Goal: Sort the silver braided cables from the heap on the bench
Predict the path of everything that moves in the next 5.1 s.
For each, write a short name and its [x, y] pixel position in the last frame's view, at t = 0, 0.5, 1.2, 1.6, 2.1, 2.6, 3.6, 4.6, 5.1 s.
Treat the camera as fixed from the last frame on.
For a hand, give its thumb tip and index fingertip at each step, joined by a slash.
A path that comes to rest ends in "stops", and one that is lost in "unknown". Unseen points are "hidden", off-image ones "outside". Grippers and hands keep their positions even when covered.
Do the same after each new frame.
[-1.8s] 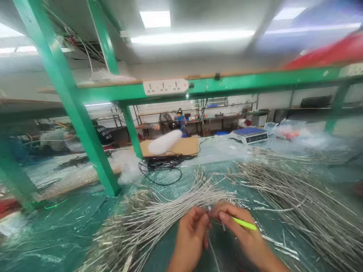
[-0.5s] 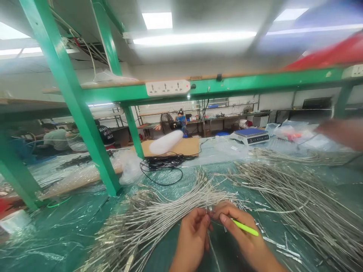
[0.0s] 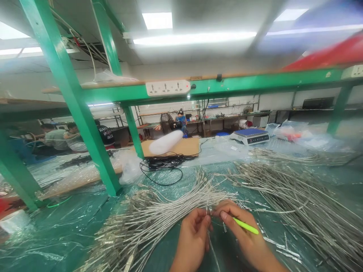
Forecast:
neon yellow craft knife: [240, 224] [240, 225] [240, 225] [240, 229] [234, 228] [240, 226] [234, 231] [238, 227] [240, 229]
right hand: [223, 214]/[218, 223] [223, 216]/[217, 225] [224, 214]/[219, 223] [221, 222]/[215, 230] [219, 219]/[211, 225] [224, 216]/[218, 223] [216, 223]/[209, 232] [223, 218]/[216, 224] [223, 217]/[219, 225]

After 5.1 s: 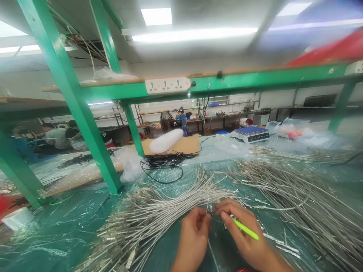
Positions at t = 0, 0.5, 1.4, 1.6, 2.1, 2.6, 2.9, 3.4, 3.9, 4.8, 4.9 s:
neon yellow craft knife: [240, 225] [246, 211] [236, 226] [236, 225] [239, 228] [234, 222] [252, 202] [235, 216] [234, 212] [243, 205] [243, 205]
silver braided cable: [208, 240] [212, 243] [209, 237] [210, 237] [209, 236] [211, 235] [210, 235] [213, 233] [216, 235] [214, 230] [213, 229]
left hand: [211, 215]/[211, 221] [216, 217]/[214, 225] [212, 212]/[210, 220] [212, 213]/[211, 221] [211, 209]/[210, 218] [214, 211]/[211, 220] [211, 211]/[211, 221] [213, 212]/[214, 222] [217, 215]/[220, 225] [211, 210]/[216, 211] [211, 210]/[211, 210]
right hand: [224, 214]/[219, 222] [232, 201]/[226, 197] [222, 218]/[215, 222] [222, 218]/[213, 219] [224, 217]/[217, 220] [221, 214]/[212, 212] [238, 192]/[230, 189] [219, 210]/[215, 208] [216, 207]/[218, 212] [226, 197]/[224, 203] [226, 198]/[222, 202]

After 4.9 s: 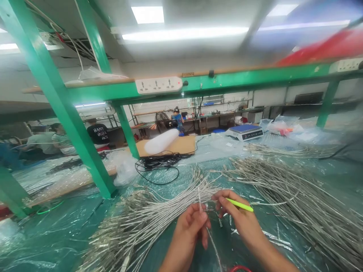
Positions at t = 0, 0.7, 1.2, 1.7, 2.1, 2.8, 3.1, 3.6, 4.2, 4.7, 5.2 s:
left hand: [206, 210]/[206, 210] [205, 210]/[206, 213] [206, 211]/[206, 215] [208, 212]/[209, 218] [210, 214]/[211, 220] [210, 213]/[209, 219] [209, 214]/[209, 220] [206, 212]/[205, 217] [207, 213]/[205, 217] [209, 214]/[207, 219] [204, 210]/[203, 215]
right hand: [220, 197]/[216, 201] [219, 200]/[213, 210] [220, 199]/[215, 211] [219, 197]/[216, 210] [219, 198]/[216, 210] [222, 197]/[220, 209] [220, 196]/[217, 205] [222, 195]/[220, 207] [224, 195]/[220, 205] [219, 198]/[211, 199] [218, 200]/[212, 204]

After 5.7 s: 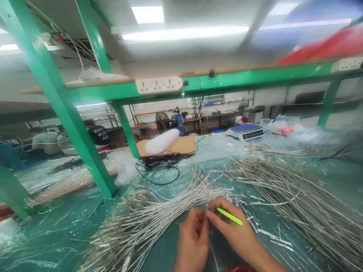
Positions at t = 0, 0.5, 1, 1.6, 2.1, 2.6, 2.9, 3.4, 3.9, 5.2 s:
neon yellow craft knife: [228, 215] [232, 208] [239, 202] [241, 200] [239, 232] [237, 227] [235, 226] [232, 215] [244, 194] [233, 230]
silver braided cable: [209, 238] [211, 233] [209, 230] [211, 231] [207, 232] [208, 232] [208, 232] [210, 234] [211, 239] [205, 231]
left hand: [212, 217]/[211, 219] [211, 215]/[209, 219] [208, 212]/[208, 215] [211, 215]/[210, 219] [206, 211]/[204, 216] [207, 211]/[206, 216] [207, 211]/[208, 215] [209, 213]/[209, 215] [209, 213]/[211, 219] [204, 209]/[205, 214]
right hand: [208, 213]/[210, 214] [214, 204]/[218, 213] [220, 194]/[220, 204] [223, 192]/[225, 200] [218, 220]/[211, 228] [218, 215]/[212, 221] [217, 214]/[212, 221] [219, 204]/[213, 206] [235, 187]/[230, 185] [216, 218]/[207, 216]

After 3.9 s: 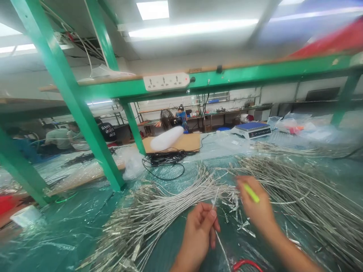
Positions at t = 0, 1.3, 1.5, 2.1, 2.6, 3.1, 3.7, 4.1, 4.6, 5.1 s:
neon yellow craft knife: [250, 191] [239, 225] [239, 224] [238, 225] [241, 226] stops
silver braided cable: [216, 232] [211, 225] [211, 225] [212, 226] stops
left hand: [214, 208]/[216, 214] [210, 204]/[210, 209] [210, 204]/[210, 208] [213, 206]/[212, 211] [209, 205]/[210, 210] [210, 206]/[211, 211] [210, 205]/[211, 209] [210, 205]/[212, 210] [210, 204]/[212, 209] [212, 205]/[214, 214]
right hand: [241, 184]/[236, 182] [222, 213]/[213, 211] [222, 212]/[213, 212] [222, 213]/[214, 215] [222, 215]/[216, 219] [223, 214]/[215, 218] [224, 214]/[217, 219] [224, 213]/[218, 218] [224, 214]/[218, 220] [222, 215]/[214, 219]

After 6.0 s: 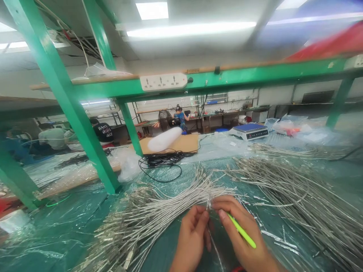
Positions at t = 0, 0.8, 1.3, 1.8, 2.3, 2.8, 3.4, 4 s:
neon yellow craft knife: [239, 229] [231, 215] [234, 214] [239, 210] [248, 221] [241, 225] stops
left hand: [210, 210]/[212, 217] [213, 213]/[216, 216] [215, 214]/[212, 217] [211, 211]/[214, 216] [204, 206]/[205, 208] [204, 205]/[208, 208] stops
right hand: [223, 215]/[214, 212] [212, 213]/[215, 214] [214, 208]/[217, 217] [218, 201]/[220, 212] [227, 208]/[221, 213] [221, 213]/[215, 219] stops

